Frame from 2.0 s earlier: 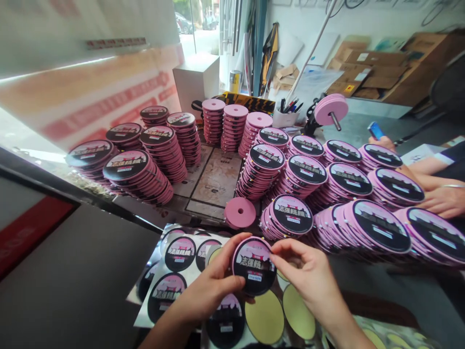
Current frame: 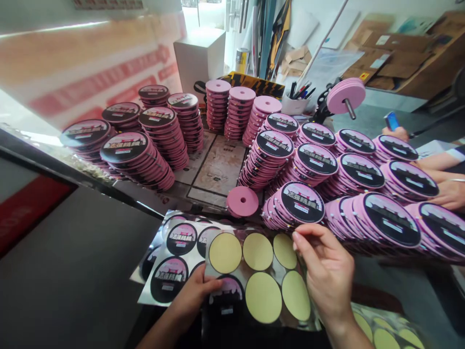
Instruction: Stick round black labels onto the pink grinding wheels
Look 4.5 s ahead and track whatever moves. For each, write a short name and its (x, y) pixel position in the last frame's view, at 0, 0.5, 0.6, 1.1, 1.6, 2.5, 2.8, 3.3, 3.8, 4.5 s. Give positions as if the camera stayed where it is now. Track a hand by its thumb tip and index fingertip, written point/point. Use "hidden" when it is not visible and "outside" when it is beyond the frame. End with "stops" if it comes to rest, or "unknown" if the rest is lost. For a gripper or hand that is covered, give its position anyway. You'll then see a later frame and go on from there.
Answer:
pink grinding wheel: (243, 200) (243, 200) (243, 200) (243, 200) (243, 200) (244, 203) (246, 202) (248, 205) (253, 243) (260, 257)
round black label: (227, 300) (229, 302) (231, 298) (229, 298) (228, 300) (247, 281) (260, 267) (256, 258) (259, 248) (265, 265)
label backing sheet with yellow circles: (260, 275) (261, 277) (261, 277) (258, 282) (256, 278) (270, 280) stops
left hand: (228, 277)/(227, 266) (231, 293)/(225, 284) (234, 290)/(230, 278) (233, 272)/(229, 272) (231, 277)/(229, 272) (243, 204)/(232, 194) (238, 205)/(234, 189) (245, 208)/(235, 200) (245, 249)/(239, 220) (252, 295)/(256, 232)
right hand: (300, 237)/(300, 237) (240, 282)/(238, 277) (243, 282)/(238, 280) (239, 283)/(240, 289) (237, 283)/(239, 289) (276, 276)/(275, 281) (281, 266)/(283, 265) (274, 252)/(276, 249) (274, 239)/(275, 236) (276, 247)/(277, 245)

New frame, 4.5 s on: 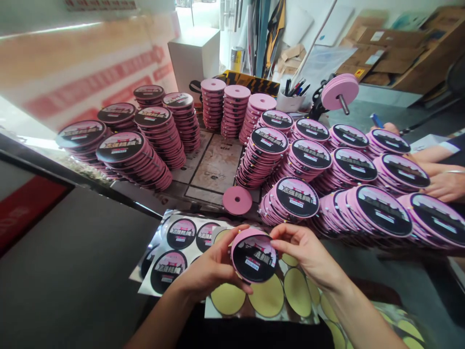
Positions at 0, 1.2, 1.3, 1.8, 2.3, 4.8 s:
pink grinding wheel: (254, 253) (252, 255) (252, 254) (251, 253) (275, 226) (303, 185)
round black label: (255, 258) (253, 258) (253, 258) (252, 254) (275, 226) (304, 183)
label backing sheet with yellow circles: (263, 278) (263, 278) (263, 278) (263, 278) (263, 278) outside
left hand: (246, 291)/(251, 229) (245, 283)/(250, 229) (245, 284)/(250, 229) (250, 275)/(251, 227) (265, 220)/(261, 196) (347, 285)/(348, 260)
right hand: (269, 243)/(271, 241) (266, 244)/(269, 243) (266, 244)/(269, 243) (265, 239)/(263, 242) (296, 233)/(300, 215) outside

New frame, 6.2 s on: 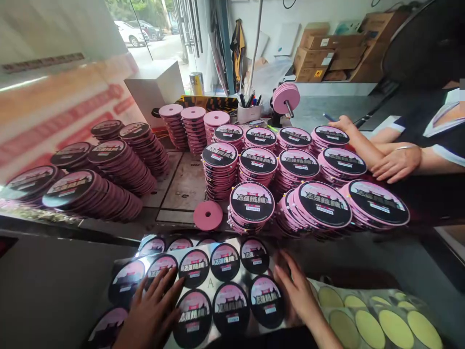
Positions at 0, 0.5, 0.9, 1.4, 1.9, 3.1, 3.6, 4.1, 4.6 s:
pink grinding wheel: (208, 215) (208, 215) (208, 215) (208, 215) (208, 215) (205, 217) (212, 222) (215, 276) (216, 278)
round black label: (254, 256) (254, 256) (254, 255) (251, 256) (251, 257) hidden (223, 268) (204, 270) (208, 284)
left hand: (178, 301)/(185, 278) (248, 259)/(249, 239) (247, 259)/(249, 240) (245, 259)/(247, 240) (246, 260)/(248, 240) (200, 228)/(191, 221) (204, 225)/(201, 217) (207, 280)/(208, 249) (208, 315)/(214, 250)
right hand: (277, 265)/(277, 250) (258, 250)/(261, 240) (262, 244)/(260, 246) (258, 244)/(258, 245) (256, 241)/(257, 244) unknown

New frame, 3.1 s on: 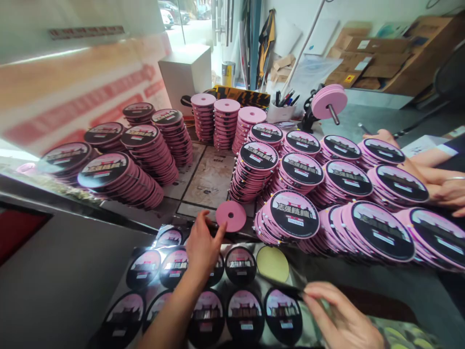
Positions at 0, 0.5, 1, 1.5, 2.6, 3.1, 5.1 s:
pink grinding wheel: (231, 215) (238, 221) (247, 280) (250, 284) (251, 279) (250, 278) (293, 216)
round black label: hidden (263, 277) (245, 277) (250, 292) (250, 288) (249, 283) (294, 214)
left hand: (225, 226)/(215, 217) (230, 224)/(226, 214) (241, 285)/(236, 249) (242, 323)/(244, 253) (245, 312)/(242, 251) (248, 307)/(243, 252) (261, 249)/(252, 212)

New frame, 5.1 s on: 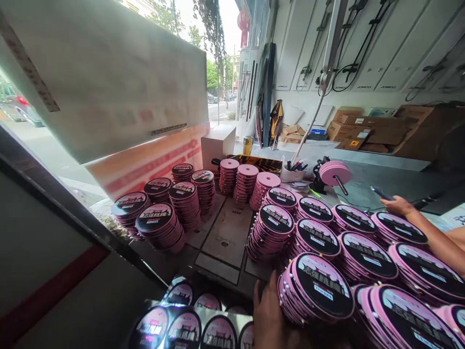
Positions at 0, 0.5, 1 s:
pink grinding wheel: (323, 287) (319, 287) (222, 240)
round black label: (324, 285) (320, 285) (222, 238)
stack of labeled pink wheels: (309, 295) (304, 295) (218, 255)
left hand: (289, 327)/(276, 272) (281, 312)/(266, 270) (217, 275)/(204, 248)

